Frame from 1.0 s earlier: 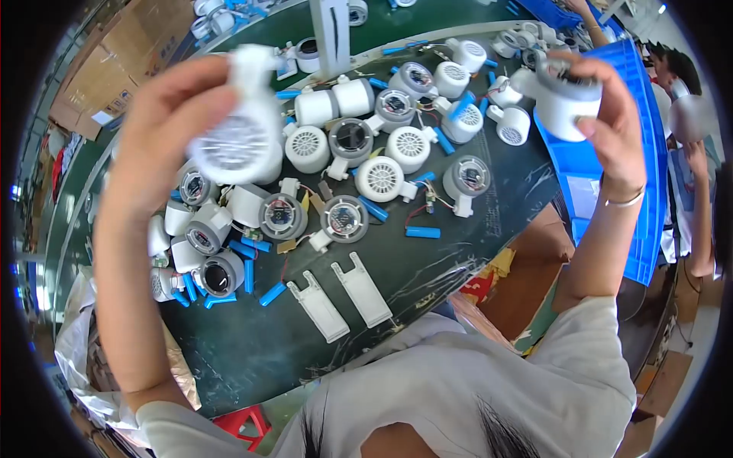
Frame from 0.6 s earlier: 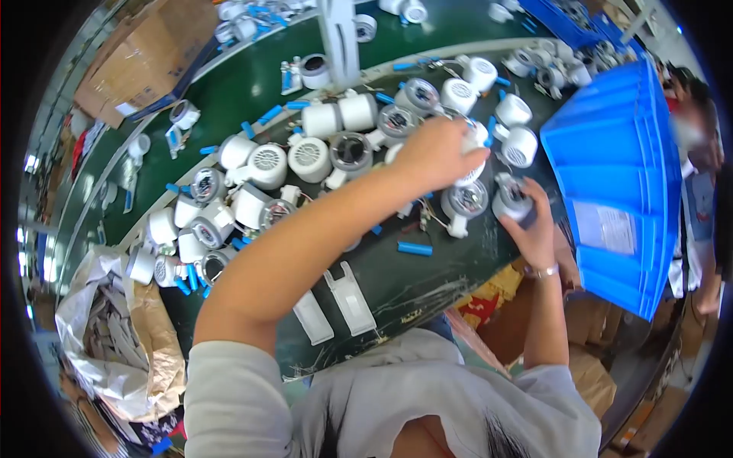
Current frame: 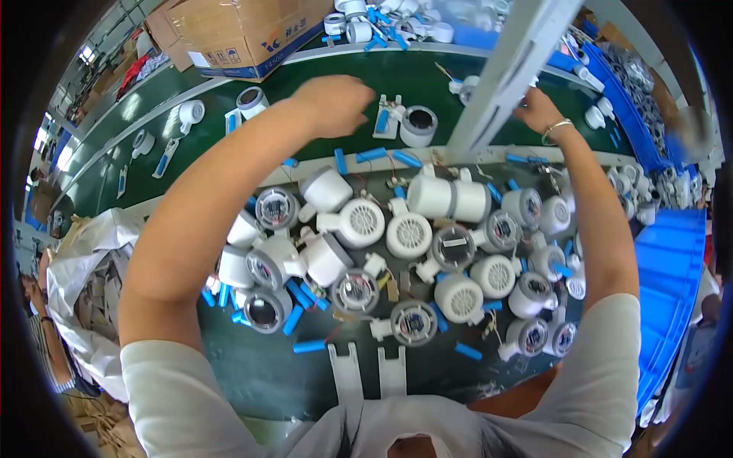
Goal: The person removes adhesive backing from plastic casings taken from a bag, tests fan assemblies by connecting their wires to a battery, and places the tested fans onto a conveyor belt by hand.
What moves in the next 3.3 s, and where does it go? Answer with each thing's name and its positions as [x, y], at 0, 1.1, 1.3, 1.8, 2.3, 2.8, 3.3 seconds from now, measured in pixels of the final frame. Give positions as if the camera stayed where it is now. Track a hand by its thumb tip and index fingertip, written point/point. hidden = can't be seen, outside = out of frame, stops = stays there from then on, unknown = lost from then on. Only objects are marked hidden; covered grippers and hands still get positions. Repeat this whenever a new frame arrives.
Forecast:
white fan assembly: hidden [582, 212] [577, 232] stops
white fan assembly: [471, 90] [471, 90] [471, 90] [501, 82] [569, 87] [538, 183] [552, 190]
white fan assembly: hidden hidden hidden hidden [515, 79] [515, 79] [512, 118]
left hand: [364, 125]/[368, 106] [278, 210]/[286, 151] [204, 381]/[176, 281] [236, 344]/[216, 295] [302, 276]/[306, 243] [432, 75]/[453, 46] [505, 104]/[499, 98]
right hand: [511, 111]/[510, 98] [586, 211]/[594, 203] [592, 225]/[599, 209] [489, 83]/[513, 77] [561, 101]/[558, 69] [547, 205]/[531, 174] [557, 211]/[546, 178]

